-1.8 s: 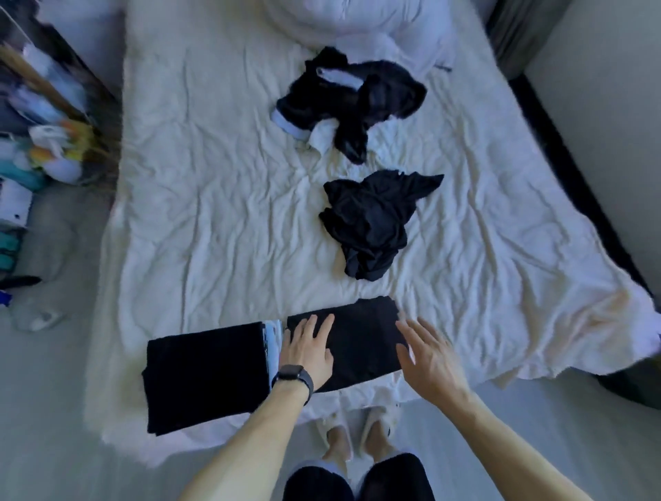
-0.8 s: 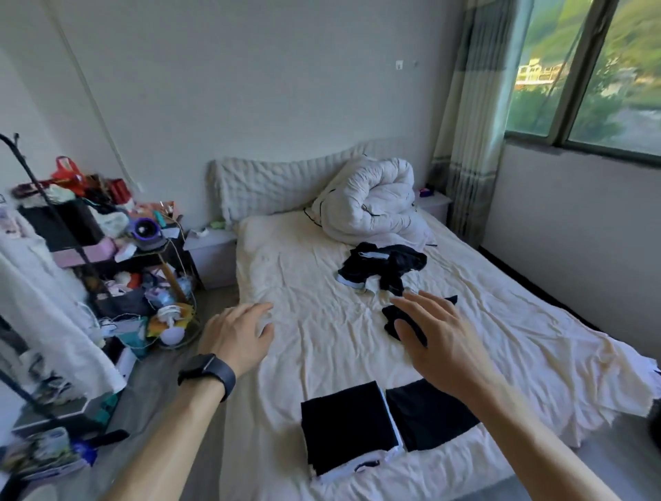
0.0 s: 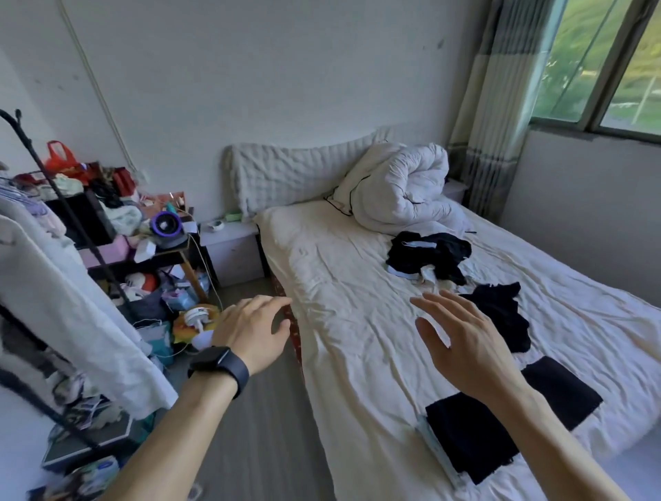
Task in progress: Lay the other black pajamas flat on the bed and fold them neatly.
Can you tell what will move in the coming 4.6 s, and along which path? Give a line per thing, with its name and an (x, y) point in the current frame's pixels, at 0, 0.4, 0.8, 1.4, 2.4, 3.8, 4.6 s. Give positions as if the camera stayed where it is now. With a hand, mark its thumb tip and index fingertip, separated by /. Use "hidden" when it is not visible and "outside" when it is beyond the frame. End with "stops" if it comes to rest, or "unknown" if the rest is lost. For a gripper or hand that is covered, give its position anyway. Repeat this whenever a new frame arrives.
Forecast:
black pajama shirt with blue cuffs: (429, 254) (429, 254) (429, 254) (429, 254) (429, 254) (374, 218) (356, 206)
left hand: (287, 313)/(291, 291) (275, 246)/(281, 235) (295, 203)/(303, 195) (332, 194)/(344, 196) (359, 238)/(365, 241) (366, 156)/(367, 153) (325, 138)/(329, 145)
right hand: (422, 319)/(414, 301) (357, 255)/(360, 248) (349, 206)/(356, 202) (366, 204)/(376, 204) (369, 248)/(375, 251) (356, 182)/(364, 175) (350, 117)/(360, 122)

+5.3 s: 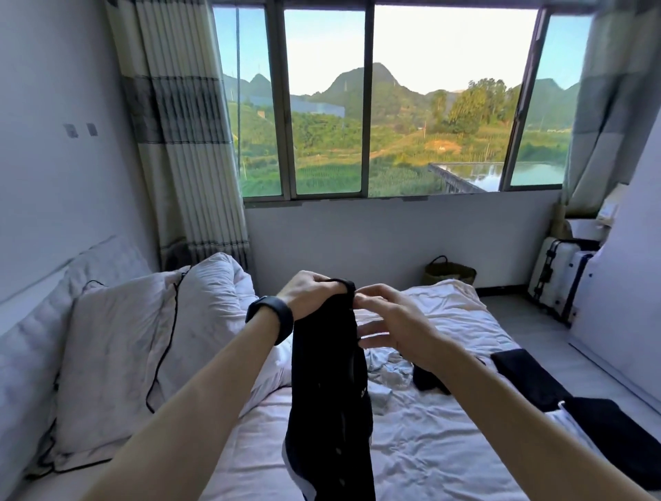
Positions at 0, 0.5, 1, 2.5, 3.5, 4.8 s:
black pajama shirt with blue cuffs: (330, 387) (328, 355) (391, 402) (370, 433) (370, 418) (350, 456)
left hand: (358, 288)/(346, 301) (306, 273)/(295, 279) (374, 364)/(370, 357) (319, 330)/(318, 331) (320, 331)/(295, 343) (250, 411)/(228, 406)
right hand: (353, 301)/(349, 301) (398, 248)/(396, 266) (410, 255)/(405, 274) (437, 365)/(448, 379) (453, 320)/(475, 360) (504, 389)/(515, 406)

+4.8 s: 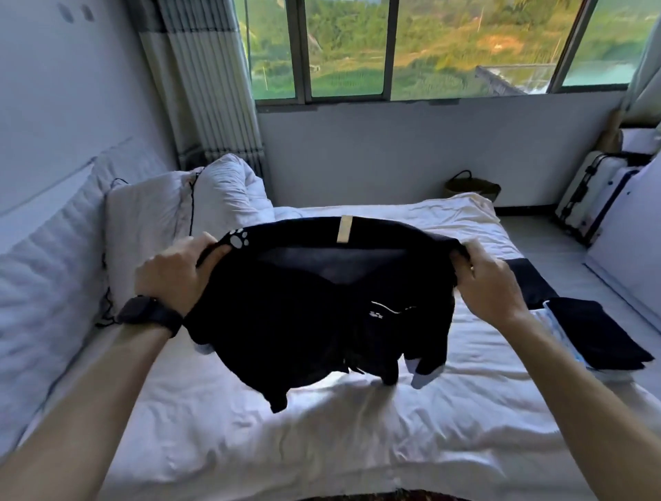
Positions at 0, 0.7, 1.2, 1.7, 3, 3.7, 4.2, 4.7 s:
black pajama shirt with blue cuffs: (330, 315) (344, 371) (321, 330) (326, 361) (330, 397) (327, 404) (328, 404) (331, 413)
left hand: (227, 246)/(213, 248) (240, 272)/(216, 273) (276, 271)/(267, 272) (295, 317)/(290, 307) (254, 491)/outside outside outside outside
right hand: (455, 250)/(461, 264) (438, 268)/(443, 271) (372, 268)/(378, 269) (361, 315)/(369, 303) (409, 498)/outside outside (395, 493)/outside outside

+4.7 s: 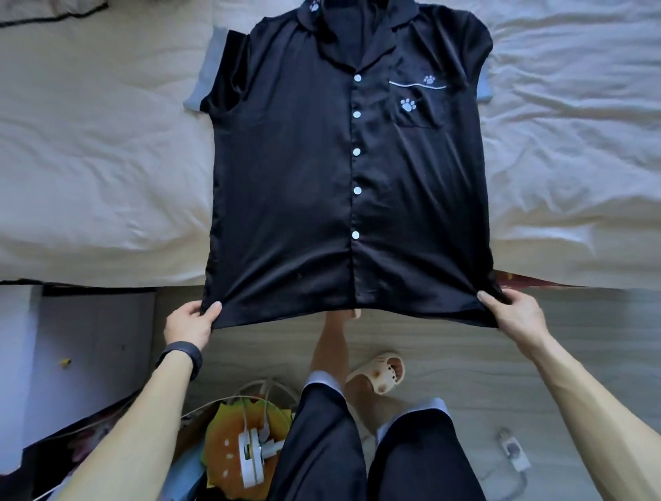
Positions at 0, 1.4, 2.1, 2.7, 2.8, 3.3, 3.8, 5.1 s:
black pajama shirt with blue cuffs: (355, 170) (356, 153) (348, 138) (418, 97) (423, 98) (466, 66) (456, 79) (374, 156)
left hand: (220, 303)/(214, 308) (353, 170)/(343, 137) (393, 120)/(377, 111) (496, 42)/(494, 41) (495, 49)/(498, 46) (561, 37)/(570, 27) (569, 67)/(544, 67) (338, 131)/(334, 117)
right hand: (480, 292)/(482, 297) (397, 166)/(414, 143) (495, 82)/(490, 107) (566, 97)/(563, 108) (562, 102)/(558, 114) (576, 105)/(566, 117) (553, 119)/(552, 129) (405, 117)/(413, 103)

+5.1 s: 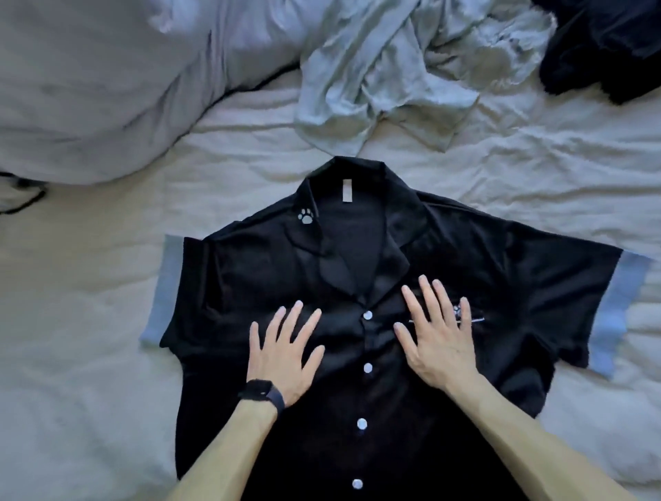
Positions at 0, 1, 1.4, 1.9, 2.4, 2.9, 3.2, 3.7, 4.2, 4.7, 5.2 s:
black pajama shirt with blue cuffs: (365, 382) (356, 347) (361, 360) (340, 352) (273, 367) (278, 358) (328, 354) (342, 360) (360, 360) (350, 373) (342, 355)
left hand: (318, 349)/(313, 317) (288, 171)/(288, 188) (261, 211)/(254, 203) (169, 309)/(161, 315) (121, 335)/(131, 341) (122, 343)/(112, 334) (129, 286)/(119, 283) (178, 431)/(175, 431) outside outside (351, 479)/(336, 429)
right hand: (400, 327)/(409, 294) (394, 168)/(409, 187) (416, 195)/(431, 192) (194, 257)/(205, 223) (128, 249)/(137, 239) (155, 254)/(156, 243) (237, 237)/(239, 216) (354, 461)/(383, 433) outside outside (430, 500)/(449, 454)

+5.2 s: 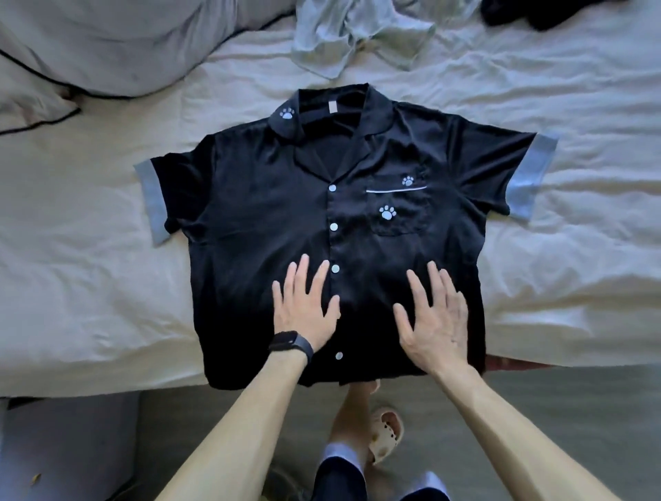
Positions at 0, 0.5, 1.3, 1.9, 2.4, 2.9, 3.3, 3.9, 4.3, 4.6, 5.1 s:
black pajama shirt with blue cuffs: (335, 253) (335, 253) (374, 224) (352, 223) (342, 232) (351, 222) (338, 203) (335, 216) (314, 213) (270, 216) (246, 210)
left hand: (335, 299)/(323, 263) (373, 263)/(359, 253) (554, 128)/(548, 128) (427, 127)/(421, 132) (436, 122)/(419, 123) (458, 115)/(443, 116) (428, 160)/(423, 140) (395, 216)/(385, 177) (180, 216)/(149, 227) (177, 211)/(170, 220) (157, 217)/(162, 221)
right hand: (399, 308)/(414, 274) (433, 255)/(439, 244) (551, 195)/(543, 202) (441, 209)/(442, 198) (453, 193)/(443, 213) (474, 193)/(465, 206) (463, 192)/(470, 195) (409, 162)/(423, 140) (220, 180)/(225, 160) (169, 172)/(161, 151) (152, 162)/(143, 164)

